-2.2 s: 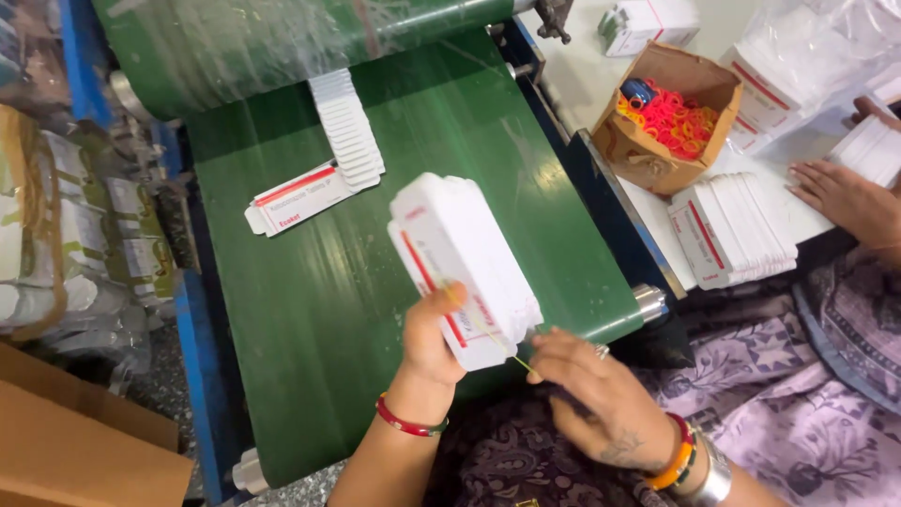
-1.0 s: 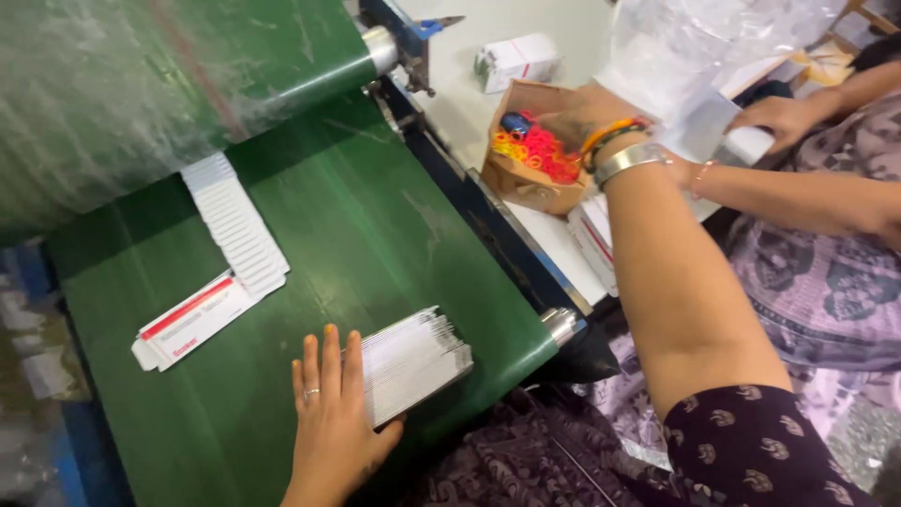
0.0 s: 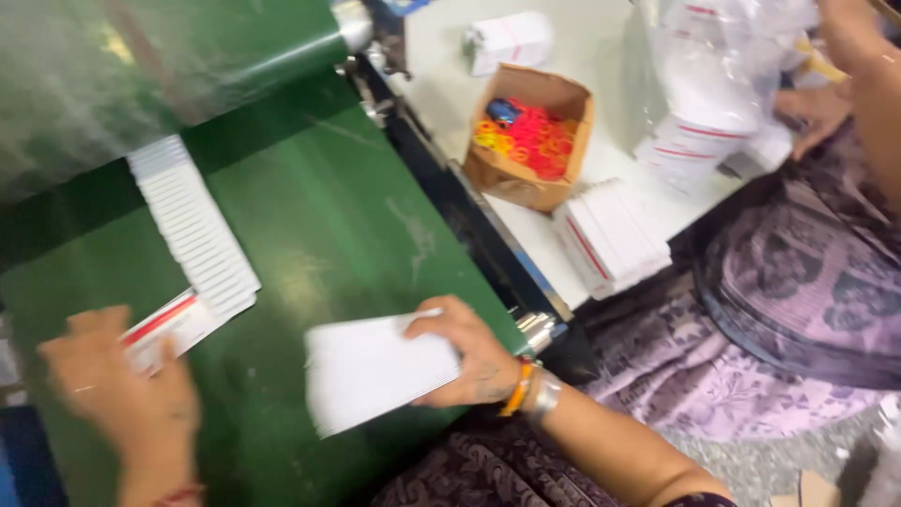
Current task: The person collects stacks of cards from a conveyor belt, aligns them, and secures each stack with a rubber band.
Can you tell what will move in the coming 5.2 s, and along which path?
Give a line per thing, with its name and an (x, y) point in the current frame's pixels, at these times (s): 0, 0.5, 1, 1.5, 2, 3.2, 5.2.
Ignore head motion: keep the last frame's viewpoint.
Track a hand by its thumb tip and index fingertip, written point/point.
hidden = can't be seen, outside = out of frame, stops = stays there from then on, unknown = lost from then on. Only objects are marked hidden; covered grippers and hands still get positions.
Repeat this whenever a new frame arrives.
stack of white and red cards: (383, 369) (659, 192) hidden hidden hidden hidden hidden
thin bunch of white and red cards: (162, 334) (170, 428) (386, 369) (320, 465) (329, 436) hidden hidden
stack of white and red cards: (194, 225) (194, 225) (194, 225) (194, 225) (194, 225) (204, 271) (215, 270)
left hand: (181, 341)/(133, 320) (124, 465)/(117, 466) (368, 402)/(358, 397) (304, 388)/(342, 396) (350, 419)/(371, 439) (227, 302)/(211, 280) (76, 453)/(89, 356)
right hand: (429, 398)/(419, 332) (660, 224)/(704, 198) (402, 388)/(383, 374) (384, 460)/(373, 463) (401, 400)/(388, 392) (267, 274)/(250, 270) (257, 284)/(274, 249)

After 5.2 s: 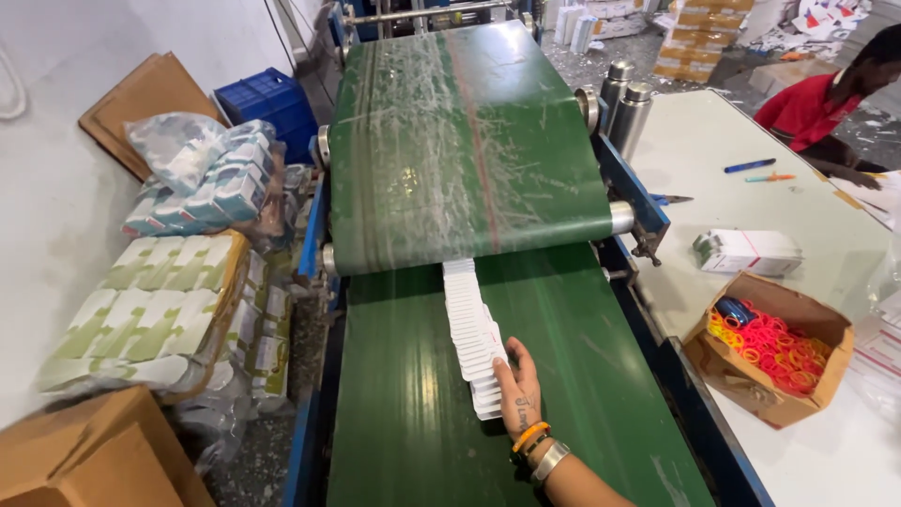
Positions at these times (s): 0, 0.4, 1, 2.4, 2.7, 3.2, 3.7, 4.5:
stack of white and red cards: (474, 338) (471, 338) (462, 329) (507, 480) outside (501, 429) (453, 418) (459, 416)
right hand: (497, 358)/(510, 339) (499, 361)/(511, 342) (505, 355)/(504, 341) outside/(531, 494) outside/(533, 466) (539, 495)/(530, 421) (510, 466)/(527, 381) (503, 476)/(492, 402)

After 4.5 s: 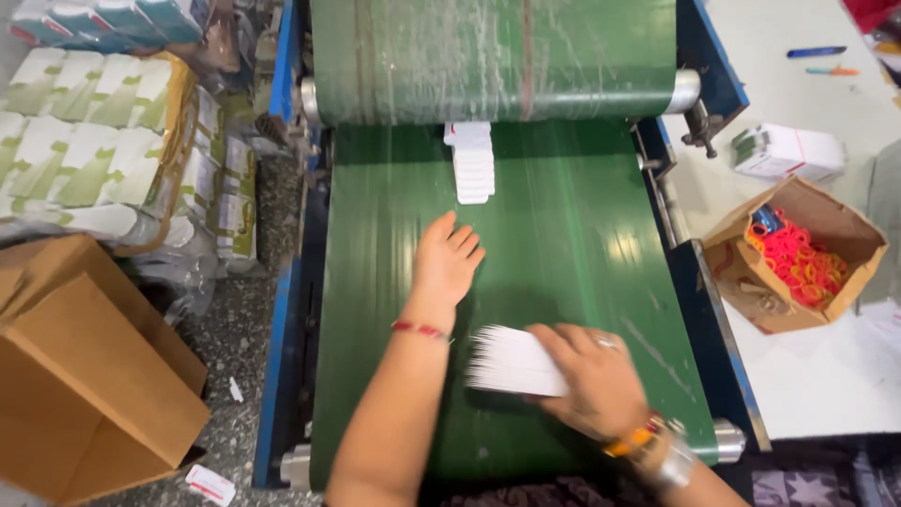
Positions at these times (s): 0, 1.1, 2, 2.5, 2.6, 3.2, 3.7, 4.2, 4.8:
stack of white and red cards: (532, 362) (529, 361) (506, 373) (492, 364) (493, 368) (537, 404) (526, 421) (561, 413) (591, 343)
thin bunch of white and red cards: (472, 162) (567, 312) hidden hidden hidden hidden hidden hidden hidden
left hand: (444, 219)/(454, 220) (512, 335)/(525, 304) (508, 405)/(513, 319) (481, 408)/(490, 319) (479, 409)/(485, 321) (512, 454)/(523, 377) (529, 474)/(528, 394) (540, 463)/(520, 370) (578, 400)/(539, 300)
right hand: (532, 397)/(531, 324) (534, 401)/(526, 324) (568, 367)/(553, 310) (810, 287)/(819, 281) (799, 295)/(810, 290) (620, 396)/(619, 383) (590, 413)/(582, 393) (677, 466)/(638, 389) outside/(618, 426)

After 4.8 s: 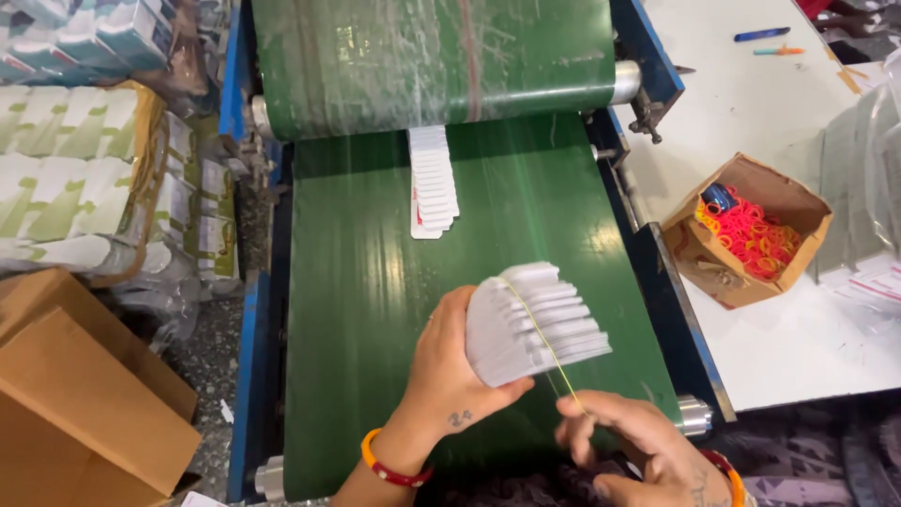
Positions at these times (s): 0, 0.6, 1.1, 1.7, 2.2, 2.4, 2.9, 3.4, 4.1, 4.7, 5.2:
stack of white and red cards: (532, 324) (451, 296) (475, 309) (505, 314) (502, 355) (489, 356) (495, 359) (492, 365) (732, 394) (816, 339) (816, 339)
yellow rubber band: (546, 345) hidden hidden hidden (489, 315) (482, 315) (490, 319) (485, 325) hidden hidden hidden
left hand: (527, 380)/(482, 289) (433, 320)/(466, 278) (459, 333)/(493, 296) (509, 365)/(489, 296) (411, 366)/(365, 314) (425, 368)/(398, 317) (415, 363)/(409, 311) (427, 373)/(415, 318) (419, 332)/(417, 304) (429, 346)/(415, 319) (431, 356)/(413, 326)
right hand: (601, 484)/(563, 399) (586, 407)/(567, 363) (553, 377)/(563, 366) (601, 365)/(598, 349) (625, 331)/(622, 285) (567, 351)/(559, 295) (566, 361)/(564, 292) (545, 382)/(542, 300) (741, 439)/(764, 378) (769, 240)/(770, 236) (719, 243)/(728, 241)

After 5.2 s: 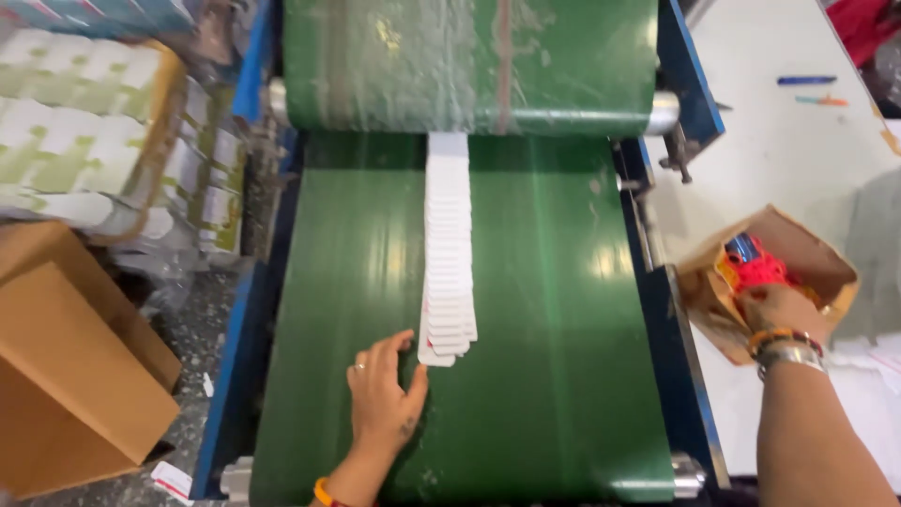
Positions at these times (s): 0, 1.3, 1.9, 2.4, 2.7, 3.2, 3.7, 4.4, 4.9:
stack of white and red cards: (448, 251) (448, 251) (448, 251) (441, 202) (460, 192) (473, 265) (511, 376) (479, 380) (453, 337)
left hand: (420, 367)/(407, 332) (439, 417)/(434, 418) (400, 357)/(413, 335) (450, 202)/(440, 194) (446, 166)/(455, 173) (450, 258)/(446, 243) unknown
right hand: (738, 294)/(747, 293) outside (494, 350)/(479, 337) (496, 196)/(455, 197) (467, 162)/(453, 171) (473, 280)/(484, 252) (454, 430)/(437, 369) (471, 415)/(459, 377) (527, 380)/(569, 295)

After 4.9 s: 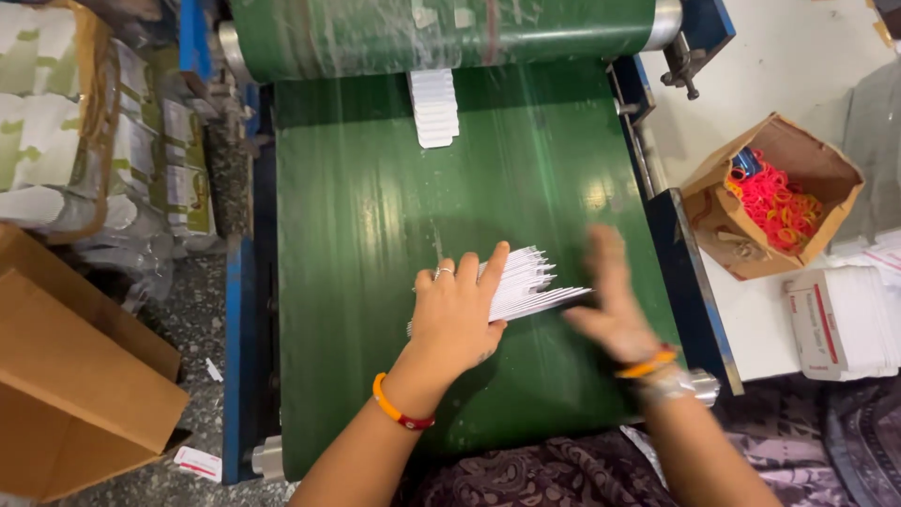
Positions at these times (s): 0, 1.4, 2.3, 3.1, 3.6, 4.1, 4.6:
stack of white and red cards: (504, 287) (590, 298) (547, 302) (541, 297) (481, 308) (485, 297) (567, 281)
thin bunch of white and red cards: (434, 108) (447, 111) (523, 215) hidden hidden hidden hidden
yellow rubber band: hidden hidden (594, 259) (547, 258) (518, 257) (530, 238) (622, 254)
left hand: (494, 327)/(499, 244) (422, 114)/(435, 117) (487, 221)/(490, 200) (525, 345)/(523, 243) (480, 351)/(477, 243) (452, 268)/(433, 197) (428, 98)/(433, 102)
right hand: (561, 323)/(598, 232) (576, 330)/(602, 277) (542, 336)/(554, 269) (686, 242)/(653, 204) (502, 345)/(496, 270) (508, 323)/(488, 250) (576, 322)/(576, 253)

